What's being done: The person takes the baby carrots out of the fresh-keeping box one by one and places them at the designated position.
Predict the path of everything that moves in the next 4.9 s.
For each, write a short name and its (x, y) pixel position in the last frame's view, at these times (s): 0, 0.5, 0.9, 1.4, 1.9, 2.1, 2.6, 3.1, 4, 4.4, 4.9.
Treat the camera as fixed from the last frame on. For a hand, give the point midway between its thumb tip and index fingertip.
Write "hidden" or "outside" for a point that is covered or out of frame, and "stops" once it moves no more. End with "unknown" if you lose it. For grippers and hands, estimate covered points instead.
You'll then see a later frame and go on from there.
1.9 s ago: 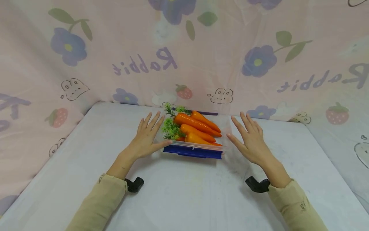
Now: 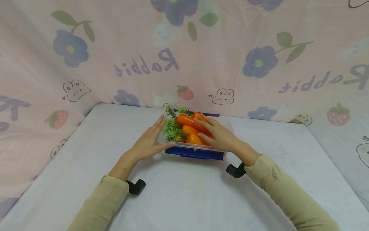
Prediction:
orange carrot with green top: (194, 124) (192, 123) (192, 123) (192, 123) (199, 123) (200, 123) (205, 120) (213, 118) (227, 119) (233, 119) (239, 120)
right hand: (198, 128) (195, 126) (196, 126) (197, 128) (203, 128) (205, 128) (209, 127) (217, 125) (231, 126) (237, 126) (242, 126)

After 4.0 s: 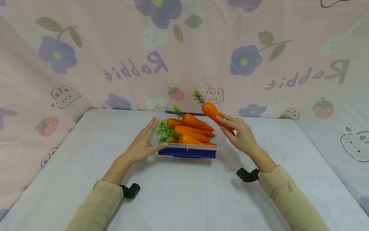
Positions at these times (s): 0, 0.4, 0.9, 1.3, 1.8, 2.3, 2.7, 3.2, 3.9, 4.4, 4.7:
orange carrot with green top: (217, 117) (223, 117) (228, 118) (232, 119) (234, 122) (234, 127) (234, 129) (235, 131) (235, 135) (235, 135) (240, 134)
right hand: (221, 124) (227, 124) (232, 123) (235, 124) (237, 126) (238, 130) (238, 133) (239, 135) (237, 137) (239, 135) (239, 131)

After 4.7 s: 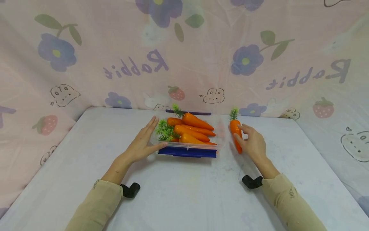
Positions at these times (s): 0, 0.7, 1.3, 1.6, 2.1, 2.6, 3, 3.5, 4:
right hand: (239, 130) (233, 125) (225, 118) (220, 118) (208, 120) (198, 125) (194, 129) (194, 133) (193, 133)

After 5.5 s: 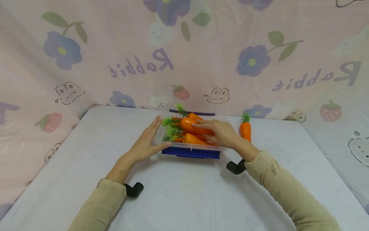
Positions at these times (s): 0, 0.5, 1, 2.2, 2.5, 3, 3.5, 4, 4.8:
orange carrot with green top: (197, 129) (200, 124) (207, 119) (222, 113) (225, 114) (234, 117) (240, 121) (250, 124) (259, 133)
right hand: (200, 131) (202, 128) (208, 124) (224, 117) (228, 118) (237, 120) (243, 122) (252, 125) (262, 131)

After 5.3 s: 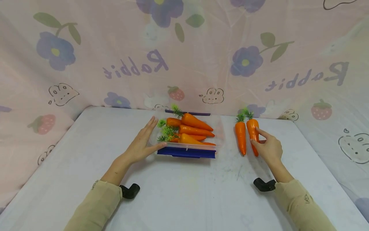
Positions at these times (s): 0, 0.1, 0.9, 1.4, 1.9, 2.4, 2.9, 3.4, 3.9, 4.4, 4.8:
right hand: (258, 134) (257, 135) (257, 137) (258, 137) (258, 131) (253, 129) (246, 125) (237, 123) (228, 121) (217, 119) (212, 119)

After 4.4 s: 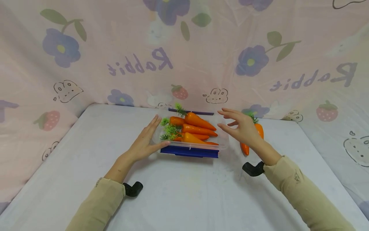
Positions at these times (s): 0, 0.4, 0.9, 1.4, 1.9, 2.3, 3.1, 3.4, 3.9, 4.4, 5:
right hand: (221, 119) (216, 119) (209, 120) (203, 122) (200, 123) (198, 124) (199, 128) (197, 129) (198, 130) (199, 130) (201, 126)

